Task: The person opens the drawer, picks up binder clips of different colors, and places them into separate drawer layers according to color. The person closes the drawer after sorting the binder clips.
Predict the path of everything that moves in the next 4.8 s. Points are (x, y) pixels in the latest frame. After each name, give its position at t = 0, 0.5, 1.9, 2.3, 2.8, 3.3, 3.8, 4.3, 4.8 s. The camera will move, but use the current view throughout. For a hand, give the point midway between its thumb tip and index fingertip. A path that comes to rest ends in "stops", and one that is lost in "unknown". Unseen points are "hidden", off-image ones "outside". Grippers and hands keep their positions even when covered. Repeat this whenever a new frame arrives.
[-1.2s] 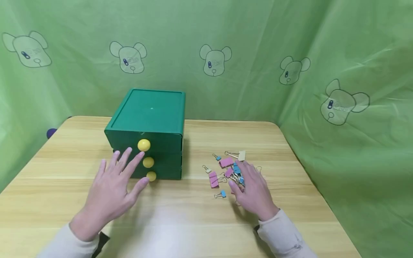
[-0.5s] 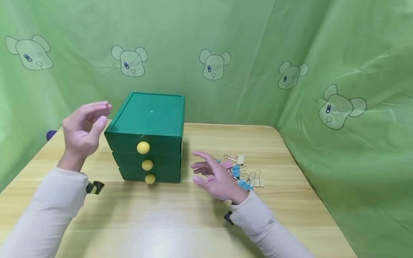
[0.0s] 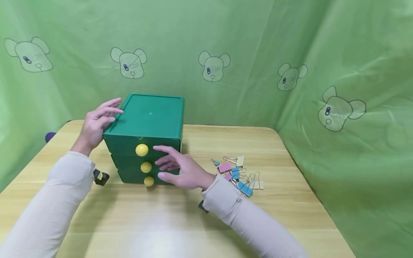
left hand: (131, 115) (136, 118) (139, 116) stops
right hand: (167, 160) (155, 156) (160, 154) (160, 156) (159, 158) (158, 162) (157, 167) (157, 172) (157, 177)

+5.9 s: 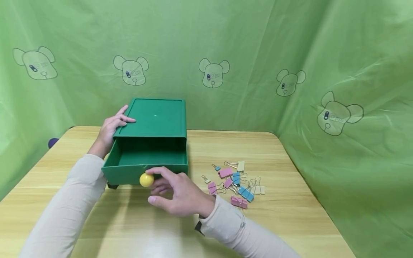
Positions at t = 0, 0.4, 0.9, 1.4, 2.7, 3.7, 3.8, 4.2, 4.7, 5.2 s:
right hand: (158, 186) (160, 184) (162, 183) (176, 174) (208, 151) (214, 172) (214, 174) (216, 178) (219, 188) (220, 194)

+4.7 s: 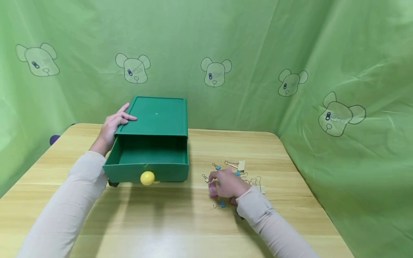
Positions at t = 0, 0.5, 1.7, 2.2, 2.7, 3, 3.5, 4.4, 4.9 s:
large pink binder clip: (213, 190) (212, 190) (210, 189) (209, 187) (208, 180) (206, 178) (204, 174) (204, 168) (203, 166)
right hand: (219, 187) (220, 193) (217, 190) (216, 186) (215, 179) (214, 177) (212, 173) (213, 168) (212, 166)

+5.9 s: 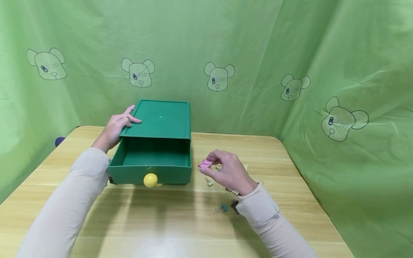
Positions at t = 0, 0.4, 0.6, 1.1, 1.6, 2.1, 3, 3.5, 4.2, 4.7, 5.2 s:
large pink binder clip: (206, 165) (205, 162) (204, 162) (204, 159) (203, 155) (200, 152) (193, 148) (188, 147) (181, 146) (176, 145) (172, 146)
right hand: (214, 165) (213, 163) (213, 162) (212, 159) (211, 156) (209, 153) (202, 150) (197, 149) (190, 149) (186, 148) (182, 149)

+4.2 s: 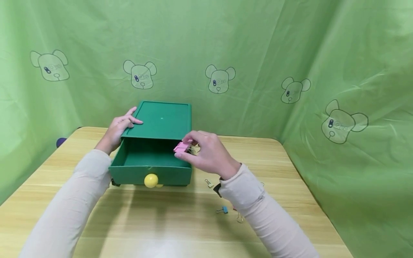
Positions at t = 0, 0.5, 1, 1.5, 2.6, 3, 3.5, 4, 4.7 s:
large pink binder clip: (182, 148) (177, 147) (173, 147) (172, 147) (156, 159) stops
right hand: (191, 150) (187, 149) (183, 150) (182, 150) (191, 147) (201, 148) (214, 151) (224, 155) (233, 166)

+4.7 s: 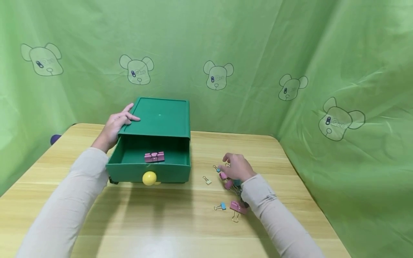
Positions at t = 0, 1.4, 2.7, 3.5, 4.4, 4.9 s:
large pink binder clip: (224, 175) (223, 174) (223, 171) (222, 167) (220, 163) (218, 160)
right hand: (231, 163) (232, 177) (230, 172) (229, 166) (227, 159) (225, 157)

